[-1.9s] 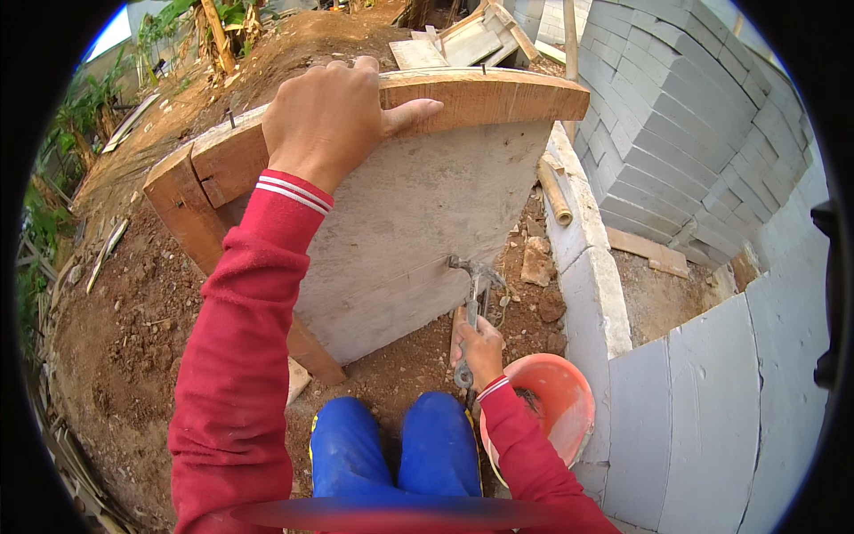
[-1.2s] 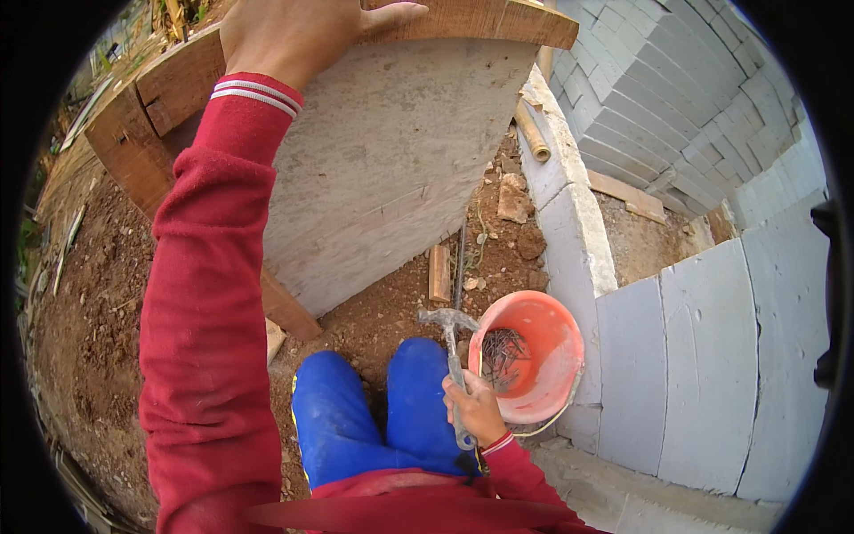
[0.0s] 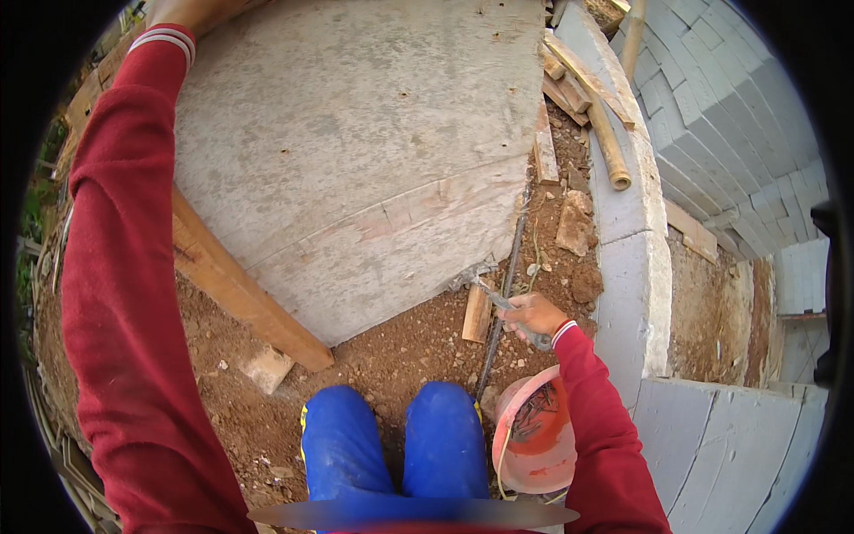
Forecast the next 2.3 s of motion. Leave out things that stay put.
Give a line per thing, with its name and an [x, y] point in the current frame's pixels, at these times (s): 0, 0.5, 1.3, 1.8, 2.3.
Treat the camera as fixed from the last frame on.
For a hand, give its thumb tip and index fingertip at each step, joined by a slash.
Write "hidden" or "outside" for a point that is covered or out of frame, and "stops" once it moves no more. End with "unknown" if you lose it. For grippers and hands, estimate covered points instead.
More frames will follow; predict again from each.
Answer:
metal claw hammer: [502, 303] [463, 348] [442, 349] [459, 334] [505, 292]
right hand: [499, 314]/[505, 321] [451, 357]/[452, 363] [440, 362]/[432, 365] [453, 342]/[453, 349] [508, 304]/[518, 312]

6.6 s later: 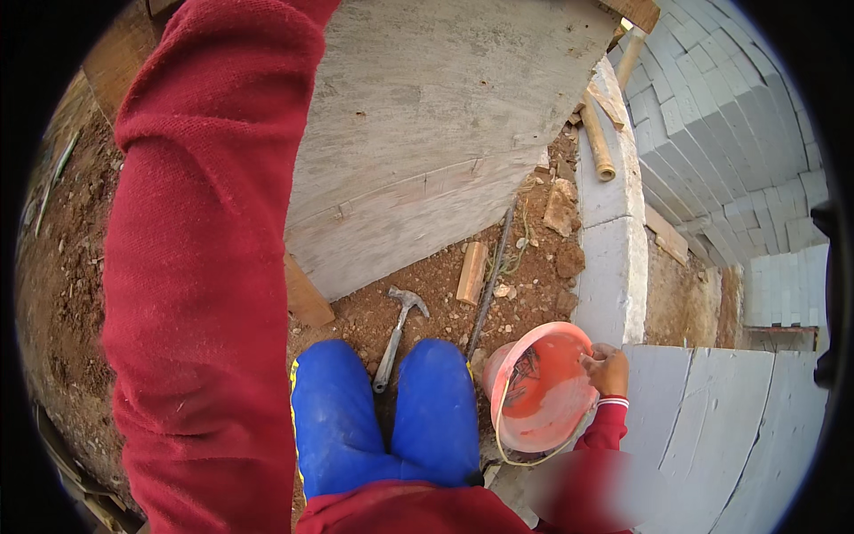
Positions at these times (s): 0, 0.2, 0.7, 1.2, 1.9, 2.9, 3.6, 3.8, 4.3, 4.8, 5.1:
wood-framed plywood formwork panel: [394, 120] [403, 123] [448, 113] [491, 159] [543, 244] [634, 159] [662, 102] [708, 81] [649, 100] [624, 77] [625, 96]
steel rebar crowbar: [492, 280] [492, 280] [489, 285] [476, 301] [502, 392] hidden [830, 255] hidden [819, 237] hidden hidden
left hand: outside outside outside [639, 38]/outside [683, 106]/outside [570, 189]/[577, 72] [593, 53]/outside outside [630, 69]/[646, 81] [615, 59]/[591, 48] [620, 80]/[595, 73]
right hand: [586, 345]/[589, 347] [527, 347]/[533, 340] [465, 335]/[480, 328] [467, 306]/[468, 308] [519, 404]/[503, 409] unknown

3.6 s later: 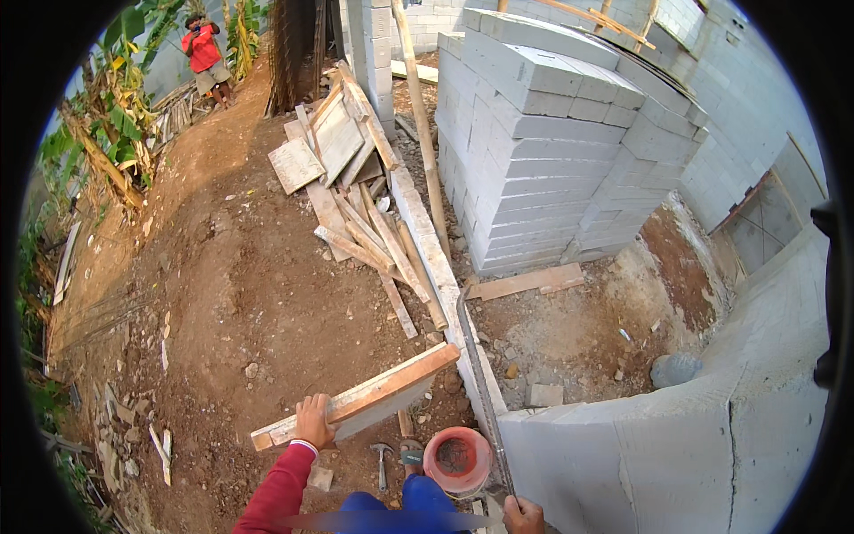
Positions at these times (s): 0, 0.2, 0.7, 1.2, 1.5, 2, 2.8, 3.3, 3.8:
wood-framed plywood formwork panel: [367, 405] [375, 385] [388, 360] [377, 352] [384, 356] [394, 352] [390, 358] [382, 364] [387, 358]
steel rebar crowbar: [483, 394] [501, 395] [465, 394] [407, 349] [375, 351] [372, 338] [385, 363] [369, 396] [375, 391]
left hand: [338, 425]/[329, 402] [337, 397]/[342, 374] [377, 346]/[386, 343] [369, 346]/[363, 335] [378, 350]/[373, 343] [390, 349]/[384, 343] [382, 358]/[381, 351] [347, 276]/[346, 284] [348, 267]/[344, 280]
right hand: [511, 498]/[505, 512] [525, 498]/[522, 511] [483, 530]/outside [443, 463]/[452, 475] [432, 433]/[439, 452] [409, 436]/[421, 448] [407, 465]/[421, 473] [389, 488]/[407, 502] [395, 481]/[411, 498]

